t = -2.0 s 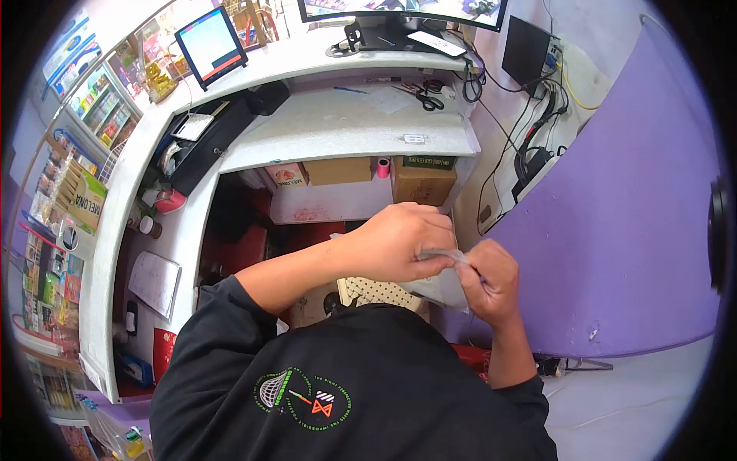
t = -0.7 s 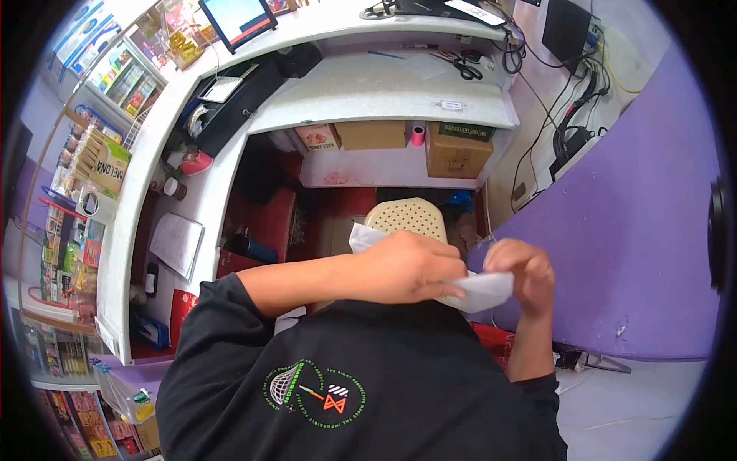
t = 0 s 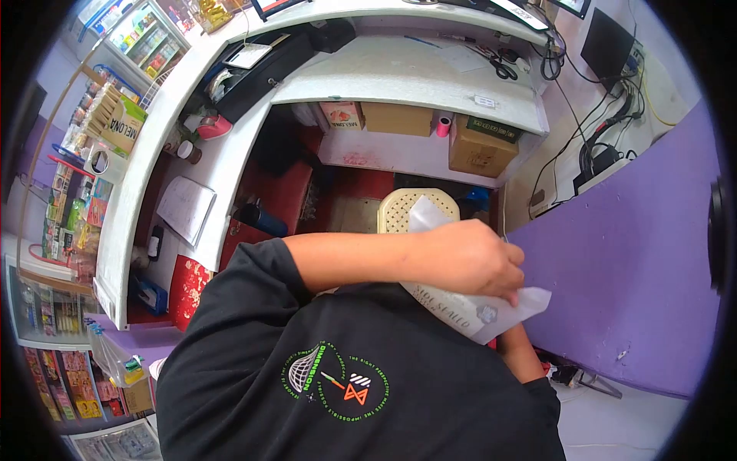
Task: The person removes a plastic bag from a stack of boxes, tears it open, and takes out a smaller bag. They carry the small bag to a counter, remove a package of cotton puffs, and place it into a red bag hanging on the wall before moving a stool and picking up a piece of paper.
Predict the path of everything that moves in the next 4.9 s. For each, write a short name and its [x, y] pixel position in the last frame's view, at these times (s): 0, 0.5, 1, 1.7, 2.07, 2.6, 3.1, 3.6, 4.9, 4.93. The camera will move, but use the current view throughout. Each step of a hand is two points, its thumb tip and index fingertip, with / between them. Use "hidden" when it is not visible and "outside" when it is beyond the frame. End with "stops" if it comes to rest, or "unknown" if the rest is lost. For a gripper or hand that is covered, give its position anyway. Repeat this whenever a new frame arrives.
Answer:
translucent pouch with cotton puffs pack: [466, 307] [458, 284] [459, 291] [455, 299] [450, 283] [419, 257] [397, 235] [424, 263] [522, 458] [524, 457]
red tote bag: [518, 361] [518, 361] [518, 361] [518, 361] [518, 361] [518, 361] [518, 361] [518, 361] [511, 395] [511, 395]
left hand: [507, 304]/[505, 285] [504, 270]/[496, 268] [495, 277]/[484, 281] [483, 289]/[470, 294] [478, 283]/[470, 283] [430, 256]/[430, 255] [425, 267]/[429, 272] [446, 252]/[433, 245] [539, 364]/[531, 366] [539, 364]/[531, 365]
right hand: [433, 249]/[422, 220] [442, 244]/[434, 221] [464, 247]/[462, 228] [467, 252]/[465, 238] [437, 244]/[434, 233] [459, 269]/[453, 267] [392, 262]/[409, 240] [455, 269]/[473, 273] outside outside

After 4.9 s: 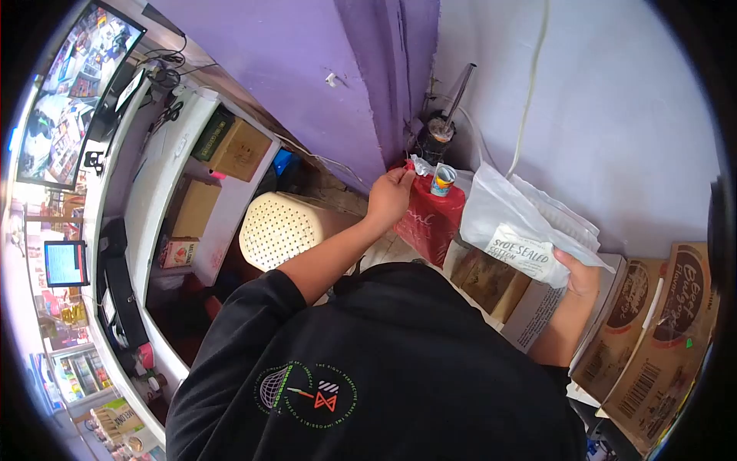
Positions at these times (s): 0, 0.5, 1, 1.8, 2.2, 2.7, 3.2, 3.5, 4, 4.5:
translucent pouch with cotton puffs pack: [527, 228] [518, 208] [509, 202] [442, 183] [429, 233] [424, 206] [421, 225] [414, 205] [421, 208] [424, 217]
red tote bag: [428, 219] [417, 217] [414, 218] [386, 238] [379, 245] [374, 246] [364, 242] [357, 238] [357, 237] [380, 238]
left hand: [410, 172]/[411, 180] [397, 152]/[405, 158] [400, 168]/[400, 147] [383, 203]/[388, 162] [385, 205]/[391, 164] [377, 207]/[393, 169] [368, 202]/[376, 156] [373, 191]/[380, 152] [390, 184]/[393, 175] [395, 184]/[394, 193]
right hand: [553, 255]/[563, 217] [549, 236]/[557, 198] [538, 231]/[545, 198] [466, 218]/[485, 188] [453, 246]/[454, 213] [438, 249]/[459, 232] [430, 232]/[450, 221] [411, 186]/[416, 186] [425, 191]/[432, 182] [441, 205]/[467, 186]

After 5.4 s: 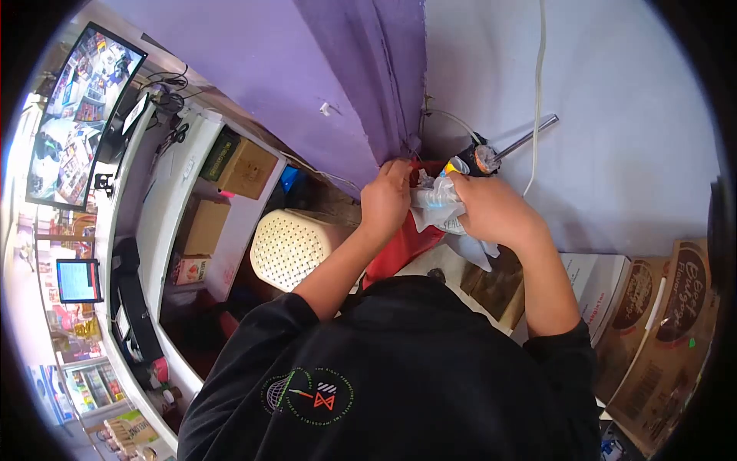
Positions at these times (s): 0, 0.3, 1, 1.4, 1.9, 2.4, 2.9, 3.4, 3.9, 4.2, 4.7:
translucent pouch with cotton puffs pack: [443, 207] [448, 206] [454, 207] [453, 202] [451, 205] [426, 217] [403, 234] [382, 226] hidden hidden hidden
red tote bag: [403, 244] [407, 246] [414, 249] [414, 246] [415, 246] [424, 255] [381, 268] [365, 268] [361, 262] [376, 252] [388, 244]
left hand: [409, 171]/[408, 164] [403, 166]/[399, 163] [392, 169]/[402, 170] [401, 162]/[412, 165] [402, 168]/[411, 174] [381, 228]/[386, 227] [364, 242]/[369, 240] [345, 240]/[351, 246] [350, 230]/[364, 221] [371, 216]/[377, 203] [390, 203]/[389, 190]
right hand: [469, 216]/[456, 179] [472, 211]/[462, 181] [486, 211]/[469, 177] [483, 210]/[470, 177] [482, 212]/[467, 181] [459, 215]/[448, 184] [422, 236]/[427, 208] [384, 220]/[393, 213] [376, 222]/[377, 227] [398, 220]/[404, 211] [425, 178]/[428, 158]

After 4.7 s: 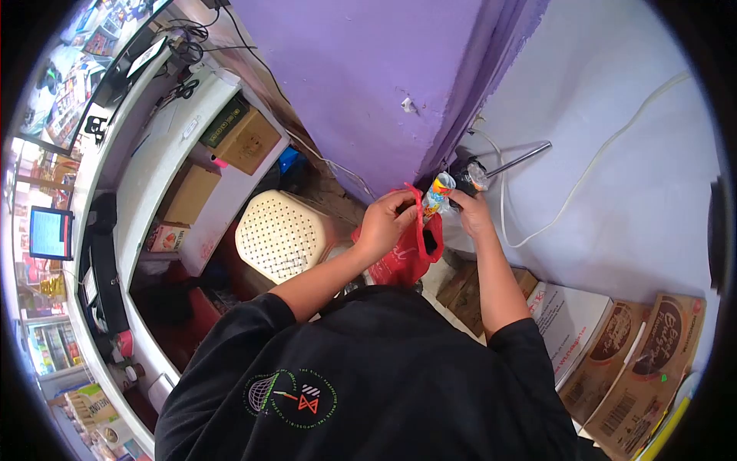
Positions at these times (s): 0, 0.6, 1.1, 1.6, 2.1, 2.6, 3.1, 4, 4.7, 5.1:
red tote bag: [405, 251] [448, 248] [451, 252] [456, 251] [455, 248] [451, 256] [436, 247] [403, 213] stops
bundle of white plastic bags: hidden hidden hidden hidden hidden hidden hidden [426, 246] [411, 231] [433, 228]
left hand: [415, 211]/[415, 197] [443, 194]/[442, 181] [448, 196]/[447, 185] [446, 186]/[443, 181] [441, 182]/[439, 177] [445, 197]/[446, 194] [426, 217]/[432, 219] [335, 278]/[329, 273] [352, 259]/[354, 235] [421, 257]/[397, 230]
right hand: [450, 192]/[453, 173] [469, 203]/[464, 177] [467, 202]/[465, 187] [467, 211]/[466, 187] [467, 206]/[463, 190] [461, 207]/[455, 191] [459, 212]/[465, 186] [447, 233]/[480, 217] [391, 253]/[413, 233] [469, 240]/[477, 232]

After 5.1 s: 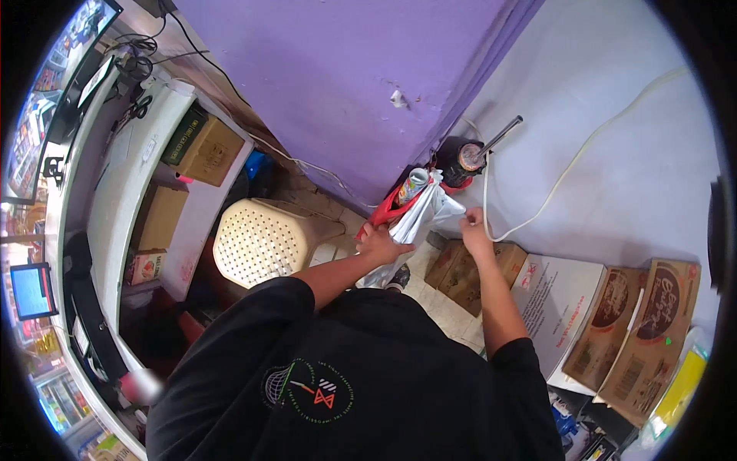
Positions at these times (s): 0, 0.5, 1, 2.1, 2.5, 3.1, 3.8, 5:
bundle of white plastic bags: [417, 217] [404, 214] [408, 221] [409, 214] [402, 213] [370, 241] stops
left hand: [410, 249]/[381, 224] [382, 233]/[368, 232] [377, 237]/[381, 216] [373, 250]/[355, 224] [312, 330]/[302, 311] [249, 370]/[243, 363] [348, 384]/[339, 384] [371, 407]/[361, 406]
right hand: [456, 224]/[462, 214] [430, 194]/[443, 173] [452, 214]/[453, 185] [424, 253]/[422, 231] [402, 254]/[406, 229] [286, 266]/[286, 247] [266, 222]/[279, 206] [270, 228]/[263, 211]

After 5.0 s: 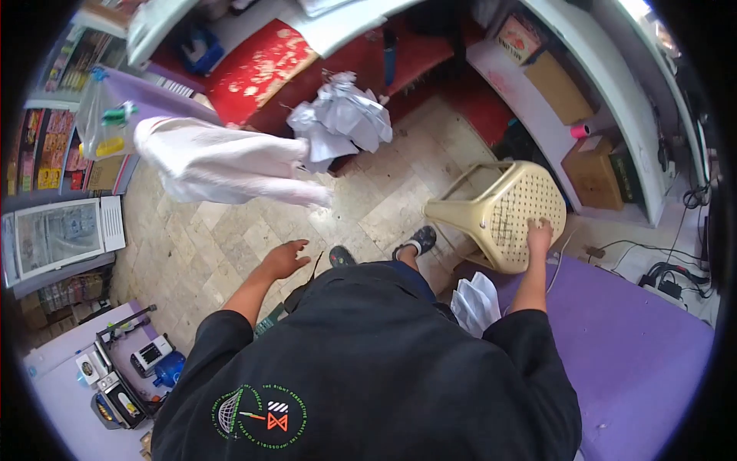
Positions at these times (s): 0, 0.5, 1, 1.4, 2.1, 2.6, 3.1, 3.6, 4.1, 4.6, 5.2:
cream plastic stool: [524, 216] [515, 226] [515, 226] [520, 216] [508, 196] [468, 135] [478, 139] [471, 126] [455, 125] [445, 125] [445, 125]
crumpled piece of paper: hidden hidden hidden hidden [534, 231] [534, 231] [534, 231] [520, 241] [517, 215] [586, 170] [601, 90]
left hand: [307, 261]/[304, 242] [241, 288]/[235, 276] [268, 272]/[265, 256] [376, 227]/[374, 213] [497, 162]/[484, 164] [474, 117]/[473, 100] [506, 154]/[516, 136] [507, 149]/[515, 129] [501, 148]/[511, 130] [535, 118]/[532, 127] [599, 97]/[593, 90]
right hand: [531, 222]/[544, 220] [371, 213]/[379, 189] [442, 219]/[455, 201] [536, 245]/[543, 251] [527, 218]/[527, 232] [490, 179]/[493, 184] [508, 222]/[513, 230] [515, 237]/[513, 236] [500, 216]/[500, 219] [580, 201]/[574, 202] [555, 114]/[557, 107]

